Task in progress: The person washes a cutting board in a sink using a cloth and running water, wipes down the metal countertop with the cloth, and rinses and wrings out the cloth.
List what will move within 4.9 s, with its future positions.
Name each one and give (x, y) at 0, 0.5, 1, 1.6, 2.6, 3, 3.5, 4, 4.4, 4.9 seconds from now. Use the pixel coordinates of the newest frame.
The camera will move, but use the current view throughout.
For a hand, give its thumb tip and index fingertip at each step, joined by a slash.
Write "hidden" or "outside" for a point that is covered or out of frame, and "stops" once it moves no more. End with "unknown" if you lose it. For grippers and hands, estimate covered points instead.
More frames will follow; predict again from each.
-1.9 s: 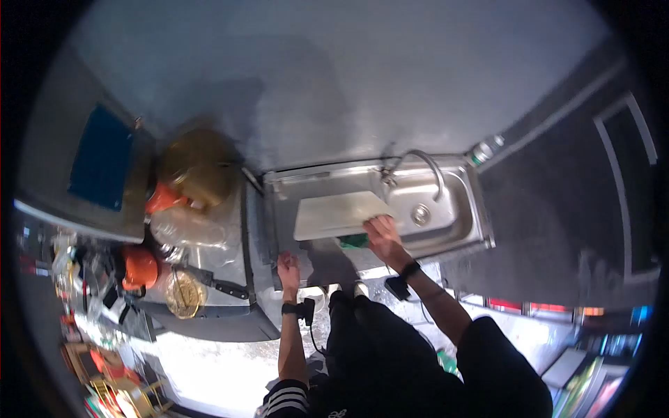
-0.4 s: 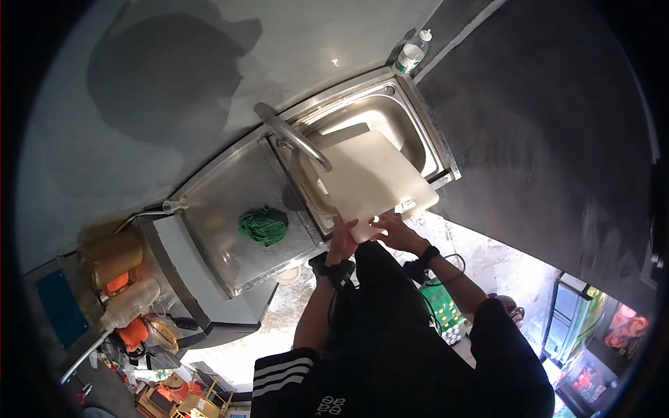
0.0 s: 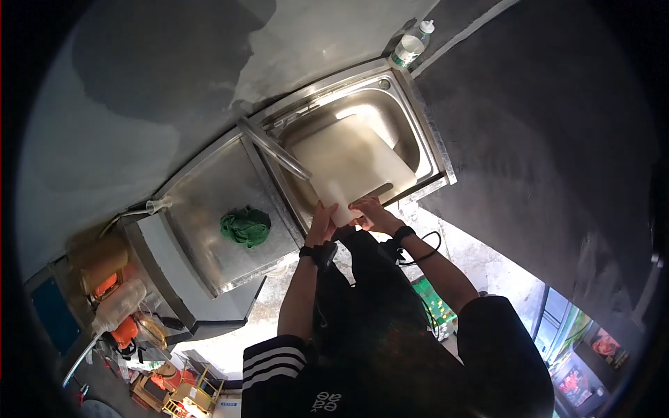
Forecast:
white plastic cutting board: (353, 169) (356, 164) (358, 152) (358, 152) (355, 164) stops
green cloth: (246, 226) (246, 226) (246, 226) (246, 226) (246, 226) hidden hidden hidden (256, 230) (350, 182)
curved steel faucet: (268, 145) (263, 146) (261, 147) (257, 147) (280, 135) stops
left hand: (337, 202)/(335, 191) (279, 160)/(275, 155) (285, 139)/(281, 140) (277, 145)/(276, 145) (306, 166)/(305, 161) (278, 184)/(287, 166) (256, 247)/(250, 231) (251, 235)/(240, 219) (254, 227)/(241, 216) (336, 207)/(321, 188)
right hand: (352, 225)/(349, 209) (355, 220)/(353, 212) (315, 176)/(306, 174) (307, 166)/(298, 162) (380, 195)/(377, 188) (315, 207)/(313, 199) (275, 245)/(276, 231) (282, 236)/(289, 224) (349, 227)/(347, 221) (361, 174)/(360, 170)

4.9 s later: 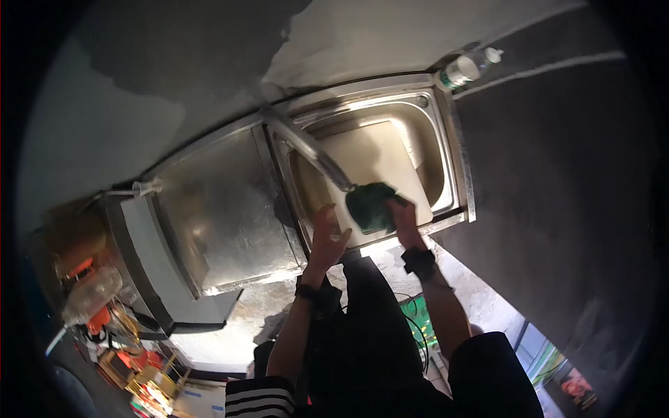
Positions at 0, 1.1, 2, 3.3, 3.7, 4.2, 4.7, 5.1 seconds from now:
green cloth: (372, 206) (321, 159) (325, 167) (336, 186) (367, 144) (349, 132) (362, 204) (375, 129)
left hand: (353, 233)/(340, 209) (374, 241)/(360, 217) (371, 237)/(361, 216) stops
right hand: (386, 199)/(384, 193) (327, 159)/(317, 148) (332, 173)/(320, 170) (345, 184)/(337, 176) (370, 157)/(371, 152) (356, 137)/(355, 133) (363, 217)/(355, 202) (376, 134)/(379, 128)

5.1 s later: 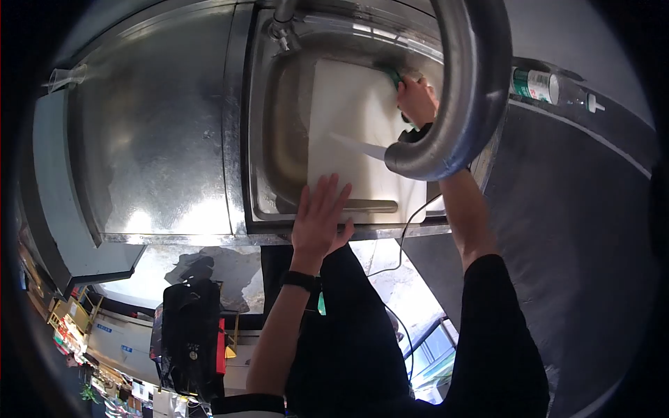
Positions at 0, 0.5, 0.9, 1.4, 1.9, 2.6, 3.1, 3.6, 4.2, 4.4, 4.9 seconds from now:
white plastic cutting board: (366, 141) (362, 149) (361, 150) (365, 147) (365, 155) (367, 152) (367, 155) (365, 150) (375, 144) stops
green cloth: (398, 82) (372, 112) (357, 119) (341, 99) (341, 98) (356, 112) (356, 114) (337, 109) (395, 162) (389, 155) (353, 127)
left hand: (348, 220)/(349, 186) (350, 222)/(351, 187) (347, 222)/(346, 188) (346, 222)/(344, 189) (347, 222)/(343, 191) (347, 221)/(348, 187) (346, 222)/(347, 190) (344, 216)/(342, 191) (362, 106)/(350, 110) (350, 125)/(341, 114) (340, 204)/(322, 168)
right hand: (400, 88)/(405, 82) (376, 160)/(382, 132) (346, 143)/(357, 122) (320, 112)/(326, 107) (319, 113)/(325, 106) (311, 105)/(322, 98) (306, 104)/(316, 94) (332, 144)/(335, 125) (388, 179)/(396, 157) (388, 170)/(394, 156) (343, 159)/(354, 145)

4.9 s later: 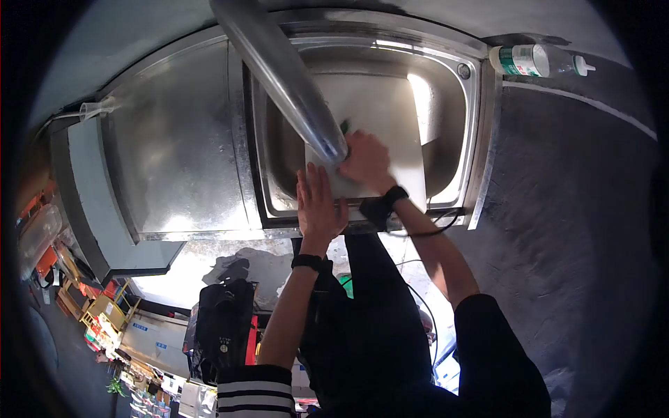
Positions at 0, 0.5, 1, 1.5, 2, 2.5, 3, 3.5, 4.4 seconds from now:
white plastic cutting board: (366, 141) (368, 154) (362, 149) (371, 146) (365, 145) (358, 147) (355, 144) (363, 145) (361, 145)
green cloth: (346, 130) (393, 115) (384, 157) (326, 123) (412, 153) (319, 162) (377, 112) (318, 160) (281, 130)
left hand: (341, 199)/(321, 168) (342, 197)/(326, 167) (342, 199)/(323, 169) (342, 199)/(326, 169) (343, 198)/(326, 169) (341, 204)/(327, 171) (341, 200)/(323, 168) (340, 202)/(329, 180) (338, 204)/(331, 189)
right hand: (340, 158)/(350, 145) (394, 130)/(394, 115) (390, 159)/(390, 148) (324, 134)/(323, 121) (418, 156)/(421, 141) (328, 178)/(328, 165) (378, 106)/(382, 94) (321, 163)/(310, 146) (277, 124)/(285, 105)

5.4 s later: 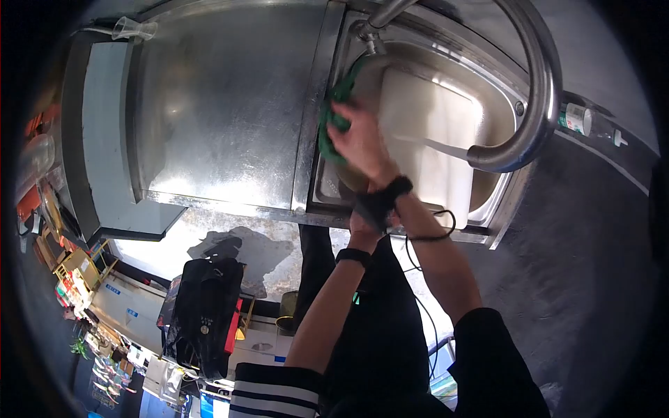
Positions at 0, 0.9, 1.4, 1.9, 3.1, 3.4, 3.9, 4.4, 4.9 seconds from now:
white plastic cutting board: (426, 146) (425, 144) (426, 143) (428, 144) (452, 151) (452, 151) (452, 151) (459, 155) (461, 166)
green cloth: (337, 120) (340, 104) (343, 107) (339, 164) (427, 153) (454, 177) (470, 180) (474, 208) (501, 251)
left hand: (392, 208)/(395, 196) (388, 206)/(384, 189) (391, 209)/(386, 189) (389, 209)/(388, 185) (438, 136)/(437, 133) (454, 158)/(445, 148) (452, 163)/(457, 171) (457, 193)/(442, 184) (425, 232)/(425, 209)
right hand: (329, 124)/(333, 102) (337, 98)/(346, 84) (344, 95)/(355, 84) (339, 154)/(343, 138) (443, 142)/(445, 126) (466, 160)/(444, 151) (461, 171)/(466, 178) (466, 217)/(482, 198) (495, 259)/(508, 246)

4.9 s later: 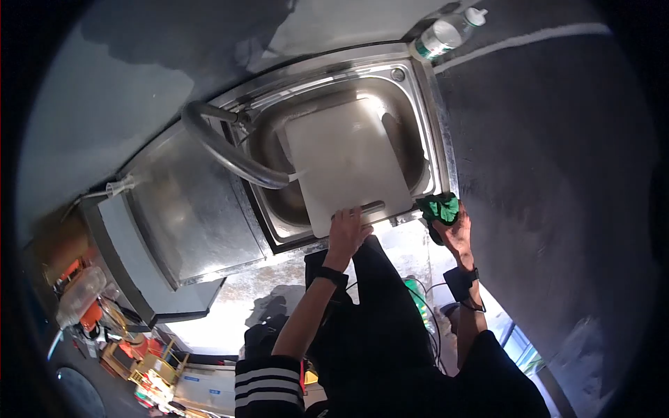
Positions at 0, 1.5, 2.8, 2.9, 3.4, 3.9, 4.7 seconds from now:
white plastic cutting board: (347, 167) (371, 129) (314, 160) (312, 162) (305, 166) (304, 175) (299, 181)
green cloth: (439, 210) (463, 222) (293, 154) (286, 150) (307, 153) (321, 175) (339, 148)
left hand: (369, 228)/(356, 211) (346, 126)/(335, 133) (282, 196)/(295, 202) (280, 194)/(294, 202) (276, 199)/(290, 205) (269, 213)/(284, 220) (272, 228)/(284, 229)
right hand: (435, 221)/(447, 202) (458, 231)/(473, 217) (294, 169)/(293, 145) (288, 162)/(284, 143) (310, 167)/(306, 146) (322, 189)/(321, 170) (345, 159)/(344, 137)

